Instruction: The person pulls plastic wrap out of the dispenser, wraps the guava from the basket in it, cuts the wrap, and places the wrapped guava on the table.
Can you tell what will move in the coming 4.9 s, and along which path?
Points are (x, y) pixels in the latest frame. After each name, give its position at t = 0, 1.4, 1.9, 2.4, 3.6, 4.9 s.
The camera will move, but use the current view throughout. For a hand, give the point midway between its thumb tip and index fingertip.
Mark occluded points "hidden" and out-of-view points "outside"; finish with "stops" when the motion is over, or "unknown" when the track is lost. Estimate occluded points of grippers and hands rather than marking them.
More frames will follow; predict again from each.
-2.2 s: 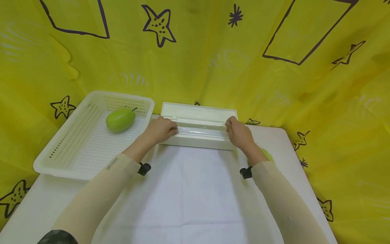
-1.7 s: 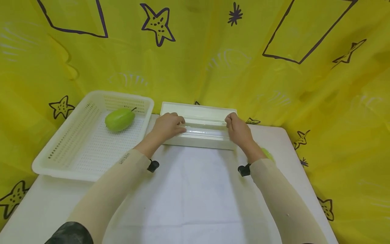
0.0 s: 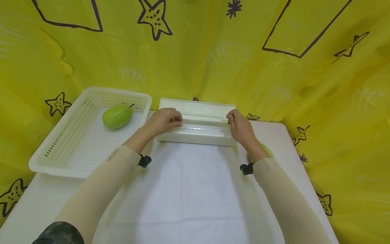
clear plastic wrap sheet: (203, 123) (200, 122) (199, 120) (200, 120) (201, 115) (204, 116)
left hand: (184, 124) (175, 117) (174, 111) (174, 107) (168, 96) (169, 97)
right hand: (231, 116) (233, 117) (229, 117) (234, 123) (241, 110) (251, 112)

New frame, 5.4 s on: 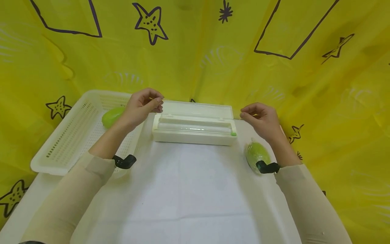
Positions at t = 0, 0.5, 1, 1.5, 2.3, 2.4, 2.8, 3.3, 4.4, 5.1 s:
clear plastic wrap sheet: (199, 117) (199, 117) (199, 116) (200, 115) (200, 113) (200, 113) (201, 113) (200, 117) (199, 157) (197, 173)
left hand: (165, 100) (163, 102) (162, 99) (162, 98) (160, 94) (160, 94) (159, 94) (156, 106) (150, 175) (155, 208)
right hand: (244, 113) (246, 114) (250, 112) (253, 110) (258, 107) (259, 107) (262, 106) (265, 119) (262, 184) (245, 209)

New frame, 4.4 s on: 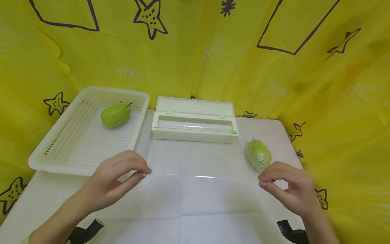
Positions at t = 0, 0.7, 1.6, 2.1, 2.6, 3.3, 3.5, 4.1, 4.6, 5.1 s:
clear plastic wrap sheet: (200, 156) (199, 171) (194, 172) (192, 171) (192, 170) (193, 168) (193, 168) (191, 168) (184, 162) (184, 162)
left hand: (149, 175) (154, 207) (157, 211) (156, 209) (158, 206) (159, 207) (158, 207) (156, 208) (152, 200) (127, 145)
right hand: (264, 184) (246, 208) (233, 208) (232, 206) (233, 207) (231, 206) (232, 206) (233, 210) (229, 197) (185, 153)

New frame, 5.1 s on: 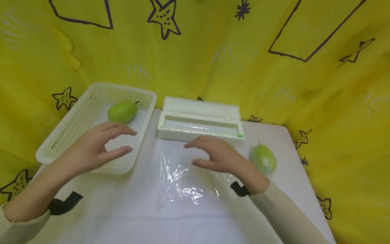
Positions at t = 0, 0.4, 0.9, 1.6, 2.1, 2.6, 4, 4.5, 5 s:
green guava with stem: (122, 113) (122, 113) (121, 114) (125, 110) (120, 104) (128, 105) (180, 157) (190, 168) (197, 172)
left hand: (135, 144) (121, 112) (123, 106) (125, 108) (123, 101) (132, 101) (186, 159) (195, 171) (203, 175)
right hand: (191, 155) (154, 120) (125, 111) (123, 112) (126, 107) (141, 106) (192, 153) (201, 167) (208, 172)

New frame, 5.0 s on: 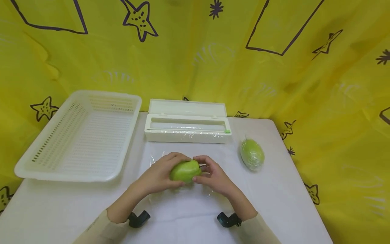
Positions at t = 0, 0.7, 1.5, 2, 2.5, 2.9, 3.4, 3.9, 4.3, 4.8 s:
green guava with stem: (185, 171) (187, 165) stops
clear plastic wrap sheet: (186, 183) (186, 183) (186, 183) (186, 183) (186, 183) (186, 183) (184, 170) (188, 167) (187, 166) (189, 160)
left hand: (190, 174) (192, 167) (194, 168) (192, 167) (177, 172) (167, 199) (163, 202) (162, 200) (160, 198) (163, 185)
right hand: (195, 170) (197, 164) (200, 165) (201, 164) (213, 165) (209, 195) (211, 201) (218, 195) (222, 193) (225, 186)

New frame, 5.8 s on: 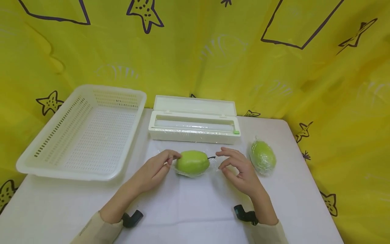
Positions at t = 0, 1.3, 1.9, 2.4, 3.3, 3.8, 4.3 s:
clear plastic wrap sheet: (195, 158) (191, 155) (191, 155) (195, 156) (192, 155) (187, 154) (186, 152)
left hand: (170, 164) (170, 149) (174, 160) (192, 161) (189, 154) (189, 156) (187, 151)
right hand: (225, 169) (215, 146) (212, 149) (214, 148) (210, 168) (190, 164) (191, 161)

